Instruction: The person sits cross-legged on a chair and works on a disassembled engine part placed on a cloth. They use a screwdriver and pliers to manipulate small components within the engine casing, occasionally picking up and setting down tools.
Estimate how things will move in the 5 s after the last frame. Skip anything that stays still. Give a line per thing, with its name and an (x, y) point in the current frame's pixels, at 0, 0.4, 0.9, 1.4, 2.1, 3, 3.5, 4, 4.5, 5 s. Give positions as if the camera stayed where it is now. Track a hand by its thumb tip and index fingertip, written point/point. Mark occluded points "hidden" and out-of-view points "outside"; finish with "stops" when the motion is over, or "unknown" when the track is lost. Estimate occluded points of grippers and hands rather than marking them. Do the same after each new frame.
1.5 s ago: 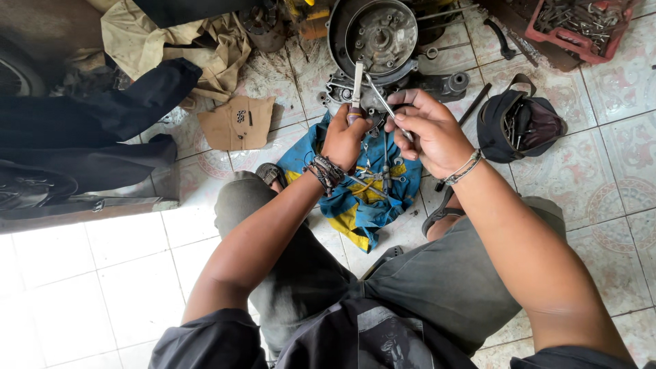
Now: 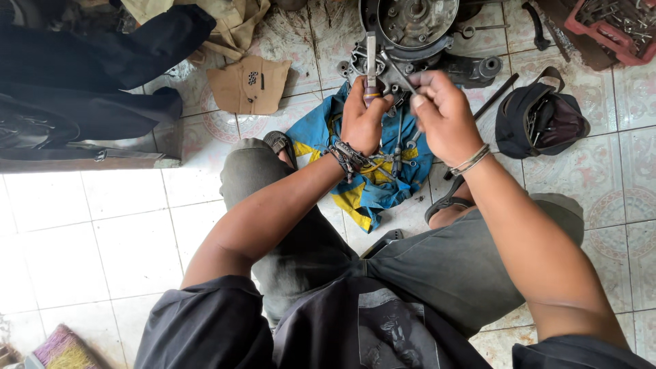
locking pliers with purple handle: (371, 74) (369, 71) (363, 86) (341, 115) (330, 154) (328, 160) (339, 156) (363, 164) (341, 152) (343, 152)
small steel wrench: (407, 84) (404, 82) (408, 100) (385, 159) (381, 174) (365, 171) (365, 174) (369, 176) (380, 170) (365, 184)
left hand: (390, 103)/(383, 95) (386, 99)/(377, 95) (375, 116)/(365, 116) (352, 138)/(348, 137) (340, 158)/(336, 159) (349, 173)/(345, 173) (353, 173)/(349, 179) (363, 175)/(354, 184) (349, 165)/(351, 168) (351, 157)/(347, 163)
right hand: (418, 103)/(409, 89) (415, 103)/(408, 87) (424, 104)/(421, 106) (382, 163)/(381, 165) (380, 176)/(380, 180) (370, 170)/(366, 171) (371, 177)/(368, 175) (372, 174)/(377, 186) (380, 175)/(376, 171) (367, 183)/(366, 191)

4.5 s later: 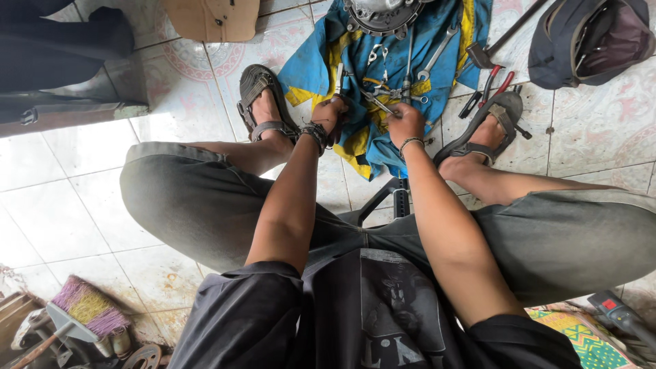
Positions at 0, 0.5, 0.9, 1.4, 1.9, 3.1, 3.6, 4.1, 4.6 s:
locking pliers with purple handle: (338, 87) (340, 87) (341, 88) (341, 90) (345, 84) (429, 78) (447, 75) (374, 91) (344, 80)
small steel wrench: (385, 108) (367, 125) (368, 122) (368, 116) (372, 119) (438, 112) (425, 114) (422, 105) (387, 108)
left hand: (349, 105)/(350, 107) (350, 94)/(346, 100) (360, 105)/(357, 104) (352, 111)/(354, 111) (360, 97)/(361, 100) (439, 103)/(424, 102) (461, 96)/(446, 99) (381, 106)/(371, 99) (368, 107)/(368, 112)
right hand: (386, 114)/(381, 109) (371, 125)/(369, 134) (368, 129)/(368, 129) (374, 124)/(368, 119) (377, 123)/(370, 124) (443, 108)/(434, 106) (433, 112)/(423, 109) (424, 111)/(414, 113) (392, 117)/(383, 119)

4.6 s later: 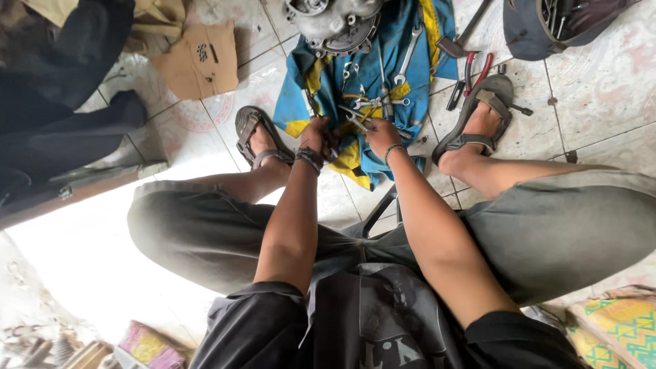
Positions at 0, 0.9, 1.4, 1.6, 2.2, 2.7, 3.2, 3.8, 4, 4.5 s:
locking pliers with purple handle: (312, 109) (293, 115) (306, 103) (302, 86) (302, 6) outside (317, 21) outside outside outside
small steel wrench: (360, 124) (342, 121) (354, 90) (363, 29) outside (379, 5) (359, 32) (402, 4) stops
left hand: (338, 127)/(343, 131) (319, 124)/(323, 124) (332, 122)/(329, 118) (325, 110)/(317, 101) (332, 52)/(322, 34) (359, 28)/(345, 10) (350, 62)/(338, 46) (380, 27)/(369, 8) (385, 30)/(370, 6) (379, 38)/(364, 9)
right hand: (365, 131)/(359, 135) (343, 125)/(334, 136) (354, 95)/(352, 96) (366, 48)/(357, 48) (386, 0)/outside (382, 14)/(366, 6) (365, 43)/(351, 38) (408, 19)/(390, 11) stops

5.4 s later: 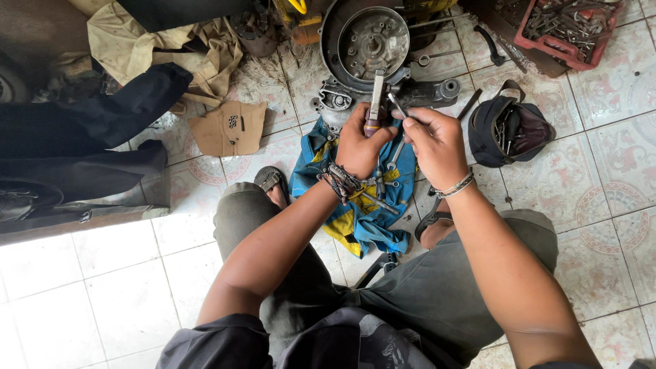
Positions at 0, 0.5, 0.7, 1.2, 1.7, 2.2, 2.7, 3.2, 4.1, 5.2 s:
small steel wrench: (404, 116) (407, 123) (405, 124) (414, 117) (408, 126) (425, 115) (425, 114) (429, 111) (407, 125) (417, 126)
left hand: (394, 133)/(386, 121) (393, 135)/(387, 122) (395, 137)/(388, 122) (396, 145)/(392, 129) (393, 143)/(390, 130) (388, 154)/(381, 141) (379, 153)/(372, 141) (384, 138)/(375, 129) (393, 146)/(388, 130) (389, 152)/(384, 135)
right hand: (409, 127)/(401, 119) (408, 128)/(398, 122) (407, 129)/(396, 122) (416, 122)/(411, 113) (408, 127)/(400, 120) (425, 123)/(422, 113) (426, 123)/(423, 112) (428, 120)/(428, 116) (410, 126)/(399, 117) (414, 126)/(414, 120)

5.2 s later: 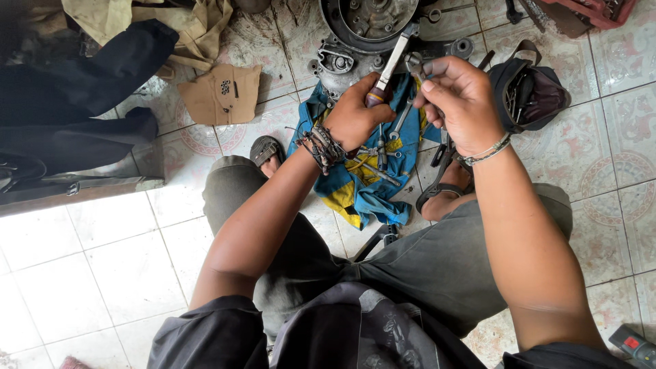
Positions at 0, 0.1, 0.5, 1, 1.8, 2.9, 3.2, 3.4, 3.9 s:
small steel wrench: (427, 90) (427, 88) (437, 77) (437, 69) (414, 96) (431, 81) (434, 73) (439, 72) (438, 84)
right hand: (424, 90)/(424, 83) (424, 90)/(424, 84) (438, 84)/(433, 78) (442, 74)/(438, 70) (410, 91)/(400, 84) (426, 87)/(423, 82) (437, 81)/(432, 73) (441, 76)/(436, 72) (435, 91)/(432, 87)

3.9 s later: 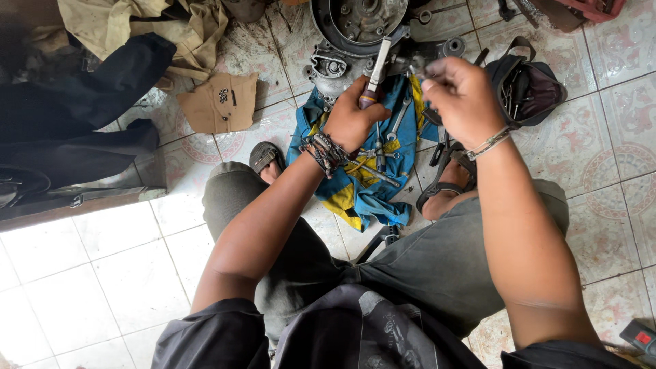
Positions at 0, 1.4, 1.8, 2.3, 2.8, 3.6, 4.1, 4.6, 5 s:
small steel wrench: (428, 84) (409, 101) (408, 105) (408, 103) (424, 89) (411, 104) (409, 99) (410, 97) (416, 82)
left hand: (389, 117)/(381, 103) (387, 110)/(376, 94) (386, 110)/(374, 94) (389, 112)/(381, 91) (393, 125)/(390, 102) (387, 107)/(375, 90) (391, 108)/(379, 93) (394, 113)/(385, 95) (395, 118)/(388, 97)
right hand: (426, 91)/(423, 86) (403, 91)/(392, 88) (402, 94)/(389, 90) (405, 93)/(391, 89) (417, 89)/(416, 78) (407, 95)/(392, 90) (404, 89)/(393, 84) (405, 88)/(399, 85) (410, 86)/(406, 81)

